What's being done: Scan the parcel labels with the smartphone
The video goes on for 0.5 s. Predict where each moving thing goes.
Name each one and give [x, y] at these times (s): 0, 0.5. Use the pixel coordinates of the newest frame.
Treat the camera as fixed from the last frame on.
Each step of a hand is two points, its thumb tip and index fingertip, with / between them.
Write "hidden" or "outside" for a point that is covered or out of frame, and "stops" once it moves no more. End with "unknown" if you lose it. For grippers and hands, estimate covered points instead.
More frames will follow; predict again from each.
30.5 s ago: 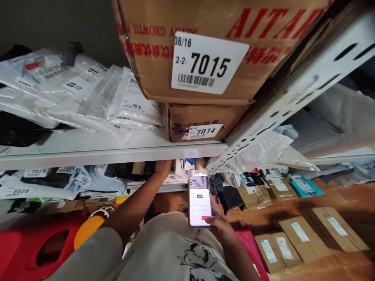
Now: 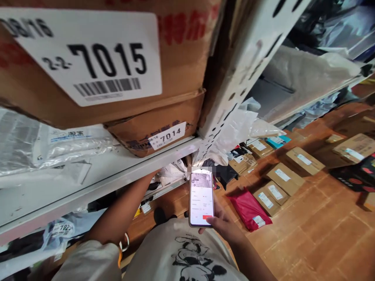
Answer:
smartphone: [202, 198] [209, 207]
right hand: [207, 219]/[201, 184] [220, 225]/[207, 192]

